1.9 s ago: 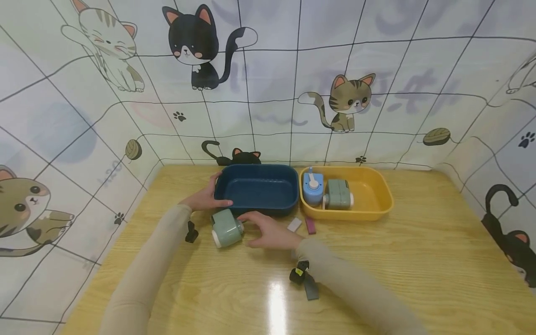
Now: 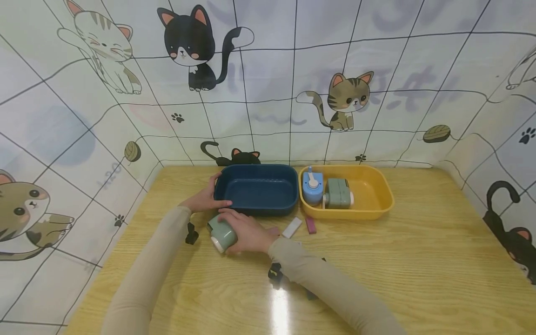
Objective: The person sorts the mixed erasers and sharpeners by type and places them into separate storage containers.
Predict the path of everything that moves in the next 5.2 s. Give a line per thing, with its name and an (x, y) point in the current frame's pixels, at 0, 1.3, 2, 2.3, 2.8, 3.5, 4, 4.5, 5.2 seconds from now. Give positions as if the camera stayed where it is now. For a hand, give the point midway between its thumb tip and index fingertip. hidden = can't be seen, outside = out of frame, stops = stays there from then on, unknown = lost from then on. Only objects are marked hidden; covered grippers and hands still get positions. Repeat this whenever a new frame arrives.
green pencil sharpener: (222, 234) (224, 237) (225, 240) (231, 243) (244, 245) (261, 238) (278, 231) (290, 220) (309, 205)
right hand: (224, 236) (226, 239) (226, 241) (232, 244) (245, 245) (260, 239) (276, 231) (289, 220) (308, 205)

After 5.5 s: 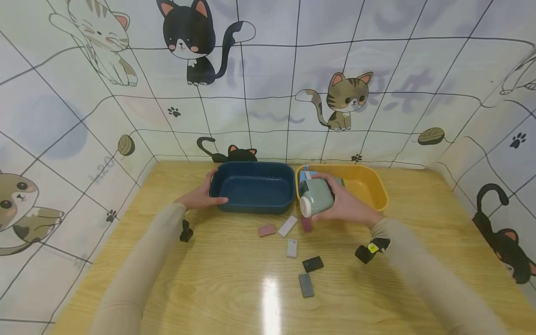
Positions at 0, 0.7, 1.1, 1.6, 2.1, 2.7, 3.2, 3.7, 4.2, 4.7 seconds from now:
green pencil sharpener: (316, 196) (329, 190) (336, 187) (345, 185) (354, 185) (361, 185) (364, 186) (363, 185) (361, 178) (360, 178)
right hand: (316, 197) (327, 191) (335, 188) (345, 185) (353, 184) (360, 184) (364, 185) (364, 185) (362, 180) (362, 179)

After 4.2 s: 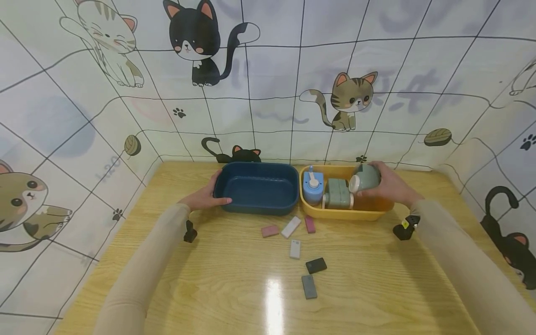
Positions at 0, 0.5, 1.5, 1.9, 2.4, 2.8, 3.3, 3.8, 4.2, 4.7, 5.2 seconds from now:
green pencil sharpener: (365, 178) (365, 178) (363, 184) (363, 188) (364, 189) (368, 195) (361, 191) (357, 193) stops
right hand: (367, 179) (367, 179) (366, 183) (371, 185) (374, 185) (378, 196) (368, 197) (359, 201) (356, 201) (351, 198) (353, 193)

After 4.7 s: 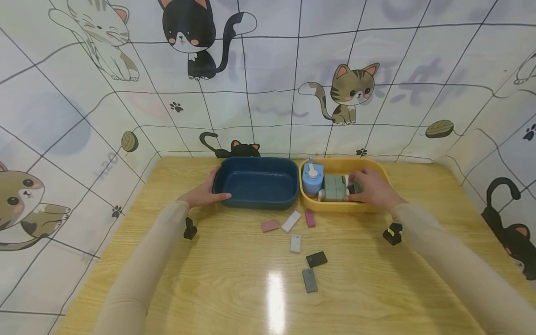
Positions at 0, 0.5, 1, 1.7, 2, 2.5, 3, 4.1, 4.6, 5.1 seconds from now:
right hand: (351, 192) (353, 187) (362, 184) (371, 186) (369, 186) (366, 185) (367, 186) (334, 220) (321, 242) (318, 260)

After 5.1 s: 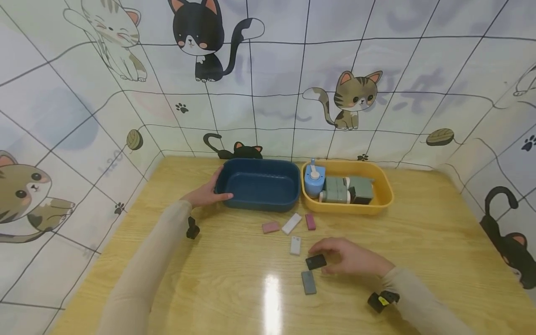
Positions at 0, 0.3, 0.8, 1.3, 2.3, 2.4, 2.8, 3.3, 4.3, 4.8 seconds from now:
black eraser: (316, 262) (316, 262) (316, 262) (316, 262) (315, 251) (315, 248) (316, 242) (313, 236) (303, 224) (300, 219)
right hand: (318, 263) (317, 267) (318, 266) (317, 265) (315, 253) (315, 251) (317, 243) (315, 238) (305, 226) (301, 221)

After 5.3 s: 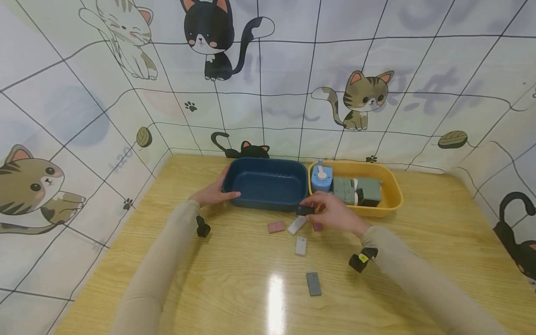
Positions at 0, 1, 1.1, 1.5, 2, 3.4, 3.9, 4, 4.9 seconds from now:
black eraser: (306, 209) (304, 193) (303, 193) (298, 192) (289, 186) (281, 182) (279, 190) stops
right hand: (308, 212) (303, 196) (302, 195) (297, 194) (288, 188) (283, 182) (281, 183) (280, 182) (276, 181)

